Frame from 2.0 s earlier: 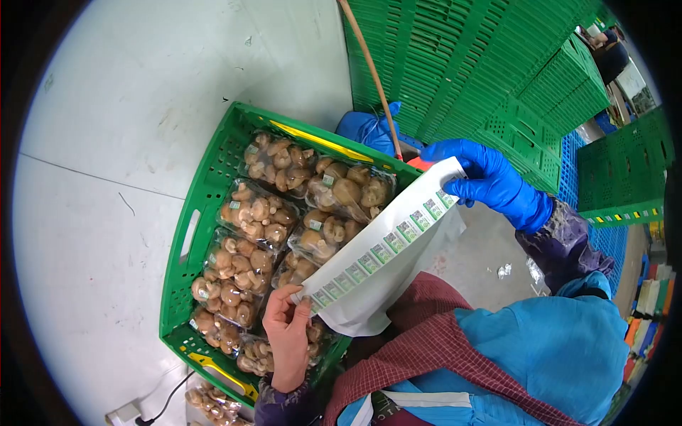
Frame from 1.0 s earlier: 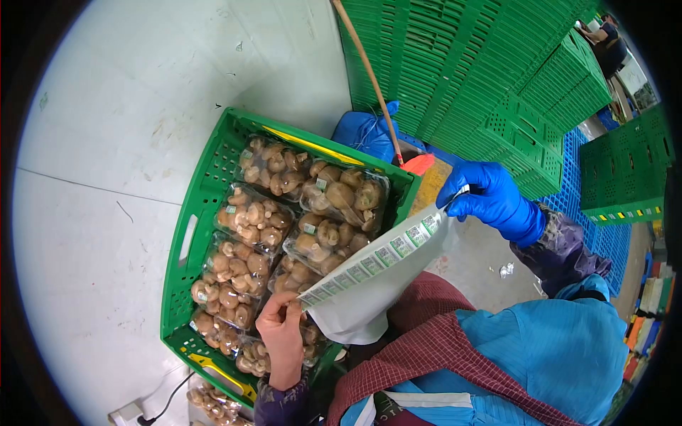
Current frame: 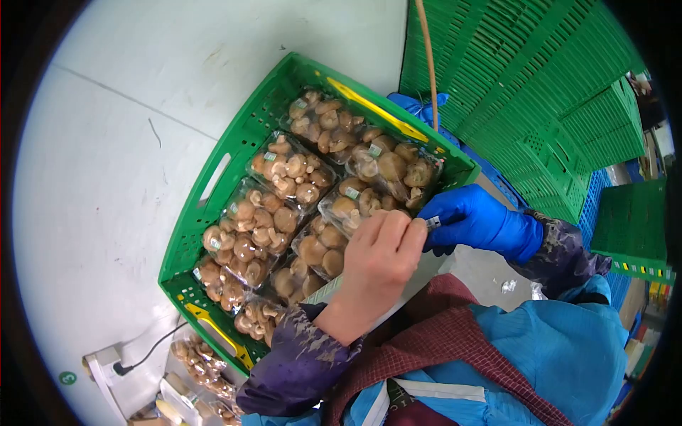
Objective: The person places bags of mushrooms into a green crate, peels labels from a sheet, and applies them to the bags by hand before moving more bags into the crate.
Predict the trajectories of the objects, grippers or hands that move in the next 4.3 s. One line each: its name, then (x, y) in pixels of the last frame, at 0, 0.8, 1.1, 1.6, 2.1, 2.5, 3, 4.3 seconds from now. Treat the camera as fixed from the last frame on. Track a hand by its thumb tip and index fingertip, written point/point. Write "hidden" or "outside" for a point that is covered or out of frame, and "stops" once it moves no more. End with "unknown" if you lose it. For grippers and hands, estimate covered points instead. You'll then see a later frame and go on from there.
white label sheet: (410, 272) (397, 325) (394, 325) (377, 326) (371, 331) (375, 328) (388, 309) (386, 309)
left hand: (411, 241)/(418, 224) (312, 239)/(307, 236) (297, 243)/(281, 233) (268, 275)/(265, 265) (281, 286)/(274, 275) (276, 284)/(263, 270) (383, 333)/(357, 296) (348, 313)/(336, 286)
right hand: (429, 239)/(422, 228) (458, 264)/(454, 257) (455, 264)/(452, 259) (429, 262)/(428, 256) (424, 270)/(424, 265) (424, 276)/(421, 269) (421, 278)/(405, 267) (395, 266)/(403, 273)

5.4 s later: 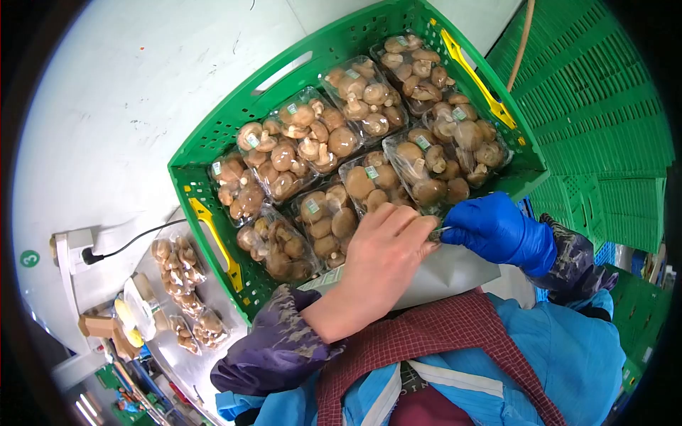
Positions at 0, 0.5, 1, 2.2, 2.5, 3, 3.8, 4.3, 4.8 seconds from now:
white label sheet: (437, 272) (367, 273) (349, 285) (369, 295) (325, 290) (170, 293) (154, 282) stops
left hand: (427, 250)/(430, 223) (414, 258)/(420, 240) (392, 271)/(395, 256) (243, 235)/(226, 226) (212, 331)/(219, 322) (244, 389)/(249, 399) (233, 399)/(222, 403) (229, 412)/(229, 414) (231, 415)/(230, 418)
right hand: (446, 239)/(455, 228) (441, 240)/(442, 232) (427, 251)/(420, 241) (419, 261)/(416, 254) (333, 274)/(335, 263) (132, 296)/(128, 281) (166, 309)/(151, 312) (188, 338)/(173, 331) (184, 346)/(170, 329)

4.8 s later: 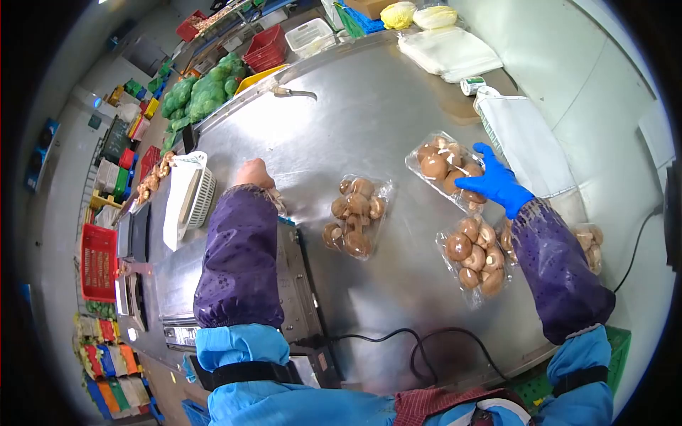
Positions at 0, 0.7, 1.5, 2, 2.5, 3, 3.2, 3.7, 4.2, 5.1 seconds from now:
wrapped mushroom pack: (356, 216) (356, 216) (356, 216) (356, 216) (356, 216) (356, 216) (370, 213) (419, 232) (577, 309) outside
wrapped mushroom pack: (266, 200) (496, 236) (590, 385) (588, 367) (596, 382) hidden hidden hidden (592, 377) (592, 377)
wrapped mushroom pack: (450, 170) (595, 351) (563, 410) (576, 410) (580, 381) hidden hidden hidden (586, 401) (586, 401)
wrapped mushroom pack: (475, 257) (475, 257) (475, 257) (475, 257) (475, 257) (475, 257) (474, 255) (470, 271) (563, 407) outside
left hand: (270, 183)/(262, 174) (449, 288)/(447, 205) (578, 409)/(595, 380) (574, 385)/(592, 371) (569, 408)/(588, 398) (368, 214)/(331, 187) (371, 225)/(339, 197) (418, 238)/(404, 217) (573, 312)/(566, 281) outside/(592, 405)
right hand: (460, 187)/(476, 152) (596, 384)/(604, 349) (570, 423)/(570, 418) outside/(578, 420) (585, 401)/(594, 399) (559, 323)/(562, 305) (497, 273)/(506, 258) (481, 269)/(479, 265) (571, 423)/(568, 404) outside

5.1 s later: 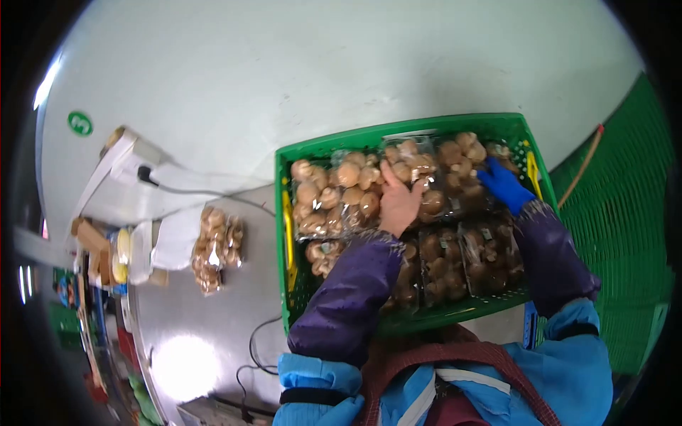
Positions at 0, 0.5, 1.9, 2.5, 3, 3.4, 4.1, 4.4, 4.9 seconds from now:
wrapped mushroom pack: (207, 272) (207, 272) (216, 318) (329, 276) (316, 272) (321, 271) (324, 279) stops
wrapped mushroom pack: (213, 236) (213, 236) (207, 253) (414, 264) (385, 272) (433, 251) (435, 269) hidden hidden
wrapped mushroom pack: (233, 243) (233, 243) (201, 270) (380, 262) (349, 295) (381, 278) (384, 275) hidden hidden
left hand: (422, 183)/(381, 163) (342, 226)/(327, 194) (209, 325)/(206, 308) (306, 279)/(300, 255) (326, 287)/(313, 254) (376, 303)/(374, 263) (387, 313)/(398, 277) (335, 297)/(333, 272) (193, 270)/(189, 261)
right hand: (478, 174)/(487, 156) (431, 210)/(424, 165) (204, 244)/(199, 251) (433, 253)/(414, 262) (395, 282)/(404, 245) (462, 250)/(450, 239) (432, 289)/(437, 244) (419, 294)/(407, 259) (383, 273)/(366, 247)

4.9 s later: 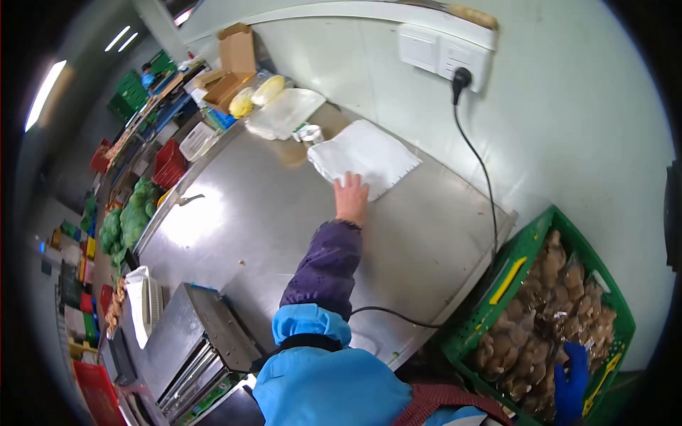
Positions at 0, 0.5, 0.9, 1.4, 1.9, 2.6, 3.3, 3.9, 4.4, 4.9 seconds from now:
white label sheet: (364, 158) (461, 286) (526, 413) outside outside outside outside outside outside (489, 423)
left hand: (359, 193)/(365, 181) (510, 339)/(515, 330) outside outside outside outside outside outside outside outside
right hand: (560, 370)/(569, 346) (473, 375)/(485, 331) outside outside outside outside outside outside outside outside

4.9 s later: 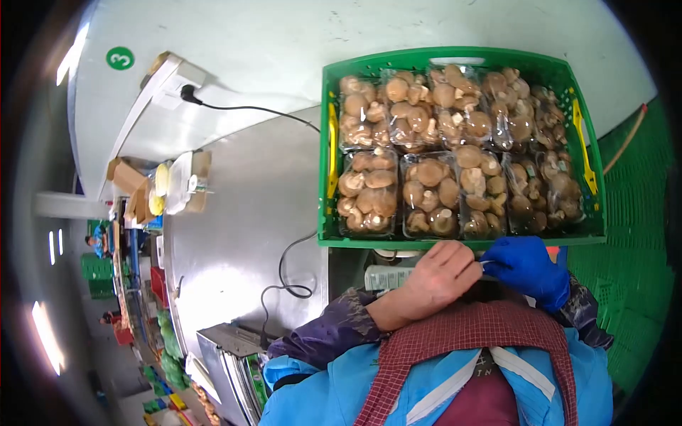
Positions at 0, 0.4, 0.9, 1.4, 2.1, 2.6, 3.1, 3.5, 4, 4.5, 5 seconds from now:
white label sheet: (410, 277) (440, 271) (452, 268) (459, 266) (466, 267) (493, 266) (494, 260) (500, 256) (504, 255) (506, 259) (504, 252)
small green sticker label: hidden (401, 212) (366, 167) stops
small green sticker label: hidden hidden hidden hidden hidden (492, 264) (484, 166) stops
left hand: (466, 280)/(475, 268) (394, 203)/(394, 199) (359, 151)/(354, 140) (428, 167)/(426, 160) (426, 170)/(440, 154) (485, 261)/(488, 254) (475, 161)/(473, 151) (493, 243)/(494, 221) (489, 256)/(491, 245) (500, 251)/(510, 232) (511, 237)/(520, 230)
right hand: (486, 273)/(488, 263) (487, 271)/(487, 260) (497, 275)/(498, 263) (500, 273)/(502, 264) (507, 276)/(508, 265) (521, 265)/(520, 256) (536, 259)/(536, 250) (543, 251)/(542, 241) (524, 262)/(527, 238) (520, 250)/(527, 246) (513, 245)/(514, 231)

